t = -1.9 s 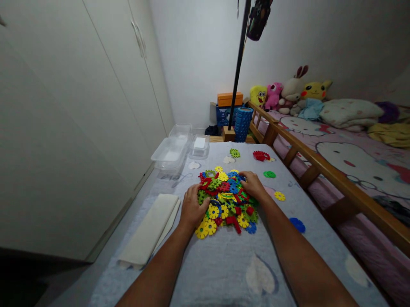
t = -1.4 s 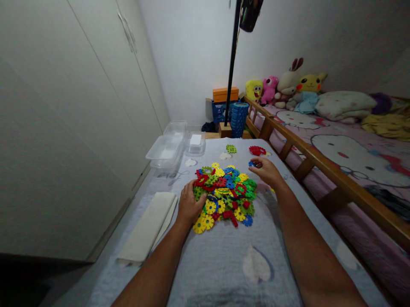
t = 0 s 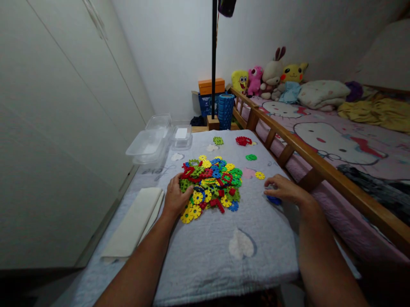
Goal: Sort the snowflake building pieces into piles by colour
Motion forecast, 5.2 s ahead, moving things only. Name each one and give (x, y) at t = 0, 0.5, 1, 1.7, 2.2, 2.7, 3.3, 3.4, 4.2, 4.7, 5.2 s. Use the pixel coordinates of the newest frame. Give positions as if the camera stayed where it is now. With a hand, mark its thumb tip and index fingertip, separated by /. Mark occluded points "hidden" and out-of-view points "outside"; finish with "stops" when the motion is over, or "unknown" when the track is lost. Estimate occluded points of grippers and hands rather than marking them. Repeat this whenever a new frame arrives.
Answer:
green snowflake piece: (238, 172) (239, 171) (251, 158) (253, 159) hidden hidden hidden hidden hidden hidden hidden
green snowflake piece: hidden hidden (238, 176) (237, 174) (246, 168) (248, 163) (250, 157) stops
yellow snowflake piece: hidden hidden hidden (230, 167) (230, 167) (230, 167) (230, 167) (230, 167) (233, 169) (257, 160) (261, 173)
right hand: (266, 192)/(264, 188) (241, 175)/(235, 174) (255, 159)/(256, 156) (239, 176)/(235, 172) (247, 166)/(247, 165) unknown

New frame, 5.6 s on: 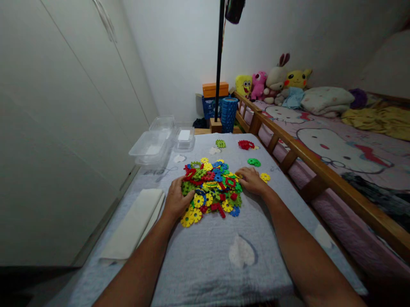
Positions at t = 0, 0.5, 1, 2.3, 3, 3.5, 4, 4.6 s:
yellow snowflake piece: (238, 177) (255, 170) (257, 177) (257, 177) hidden hidden hidden hidden
yellow snowflake piece: hidden (239, 180) (239, 180) (263, 175) (265, 178) stops
red ring-shaped snowflake piece: (230, 182) (230, 182) (230, 182) (230, 182) (230, 182) (234, 179) (239, 174) (240, 174)
right hand: (240, 180)/(235, 177) (257, 167)/(253, 167) (261, 172)/(260, 170) (267, 173)/(262, 172) (239, 181)/(236, 178) (236, 184)/(232, 177) (239, 180)/(235, 172) (241, 179)/(237, 170)

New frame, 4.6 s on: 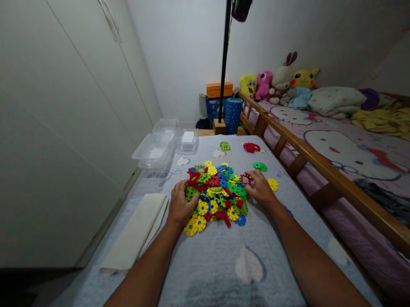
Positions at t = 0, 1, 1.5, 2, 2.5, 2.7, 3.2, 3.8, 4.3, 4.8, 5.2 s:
red ring-shaped snowflake piece: (246, 179) (251, 157) (252, 148) stops
blue snowflake piece: hidden hidden hidden hidden (224, 172) (229, 172) (272, 194) (281, 210) (285, 211) (285, 211) hidden
yellow snowflake piece: hidden hidden hidden hidden hidden hidden hidden hidden hidden (237, 180) (255, 173)

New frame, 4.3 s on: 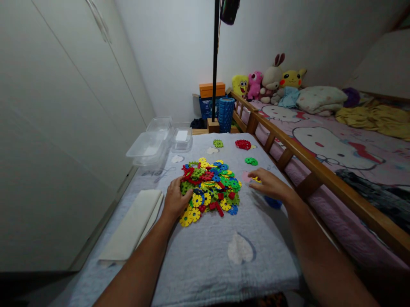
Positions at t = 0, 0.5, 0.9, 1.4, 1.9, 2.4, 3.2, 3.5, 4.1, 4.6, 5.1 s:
yellow snowflake piece: hidden (229, 175) (246, 166) (258, 176) (255, 176) (260, 176) (260, 176) (260, 176) hidden hidden hidden
green snowflake piece: hidden hidden (235, 177) (235, 177) (235, 177) (235, 176) (256, 159) stops
blue snowflake piece: hidden hidden hidden hidden hidden hidden hidden hidden (224, 169) (228, 169) (251, 169)
right hand: (250, 184)/(247, 178) (230, 175)/(228, 175) (249, 164)/(246, 165) (264, 174)/(260, 174) (260, 177)/(259, 177) (239, 178)/(233, 176) (261, 161)/(260, 159) (260, 159)/(259, 159) (225, 172)/(221, 167) (227, 172)/(225, 166) (250, 167)/(251, 167)

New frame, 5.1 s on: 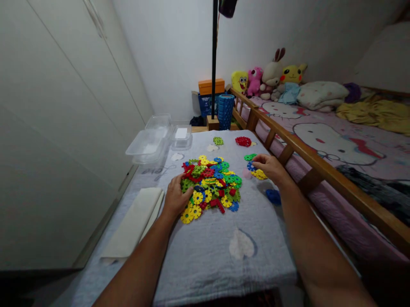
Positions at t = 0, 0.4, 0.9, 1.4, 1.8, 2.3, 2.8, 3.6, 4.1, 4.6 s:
blue snowflake piece: (251, 166) (271, 195) (273, 195) (275, 196) (275, 196) hidden hidden hidden hidden hidden
green snowflake piece: (237, 181) (237, 181) (237, 181) (239, 179) (254, 157) (252, 157) (252, 157) hidden hidden hidden
green snowflake piece: hidden hidden hidden hidden (230, 179) (230, 179) (230, 178) (252, 155) (256, 157) (257, 157)
right hand: (251, 164)/(251, 164) (271, 191)/(269, 192) (253, 184)/(249, 181) (243, 180)/(239, 180) (259, 157)/(258, 158) (254, 154)/(256, 154) (233, 179)/(231, 175) (255, 155)/(253, 155) (262, 157)/(259, 156) (229, 162)/(225, 160)

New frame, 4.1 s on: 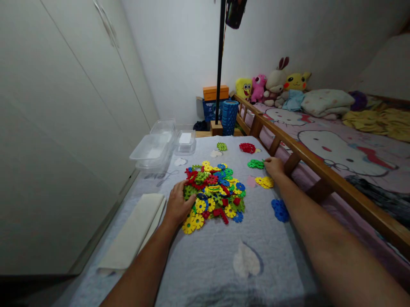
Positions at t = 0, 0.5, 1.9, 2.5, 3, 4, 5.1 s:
blue snowflake piece: hidden hidden (282, 193) (280, 205) (282, 206) (282, 206) hidden
blue snowflake piece: (240, 186) (240, 186) (240, 186) (240, 186) (240, 186) (240, 189) (277, 204)
right hand: (266, 164)/(263, 162) (232, 168)/(229, 166) (283, 192)/(282, 193) (274, 209)/(268, 197) (274, 210)/(271, 196) (241, 193)/(236, 189) (276, 204)/(270, 202)

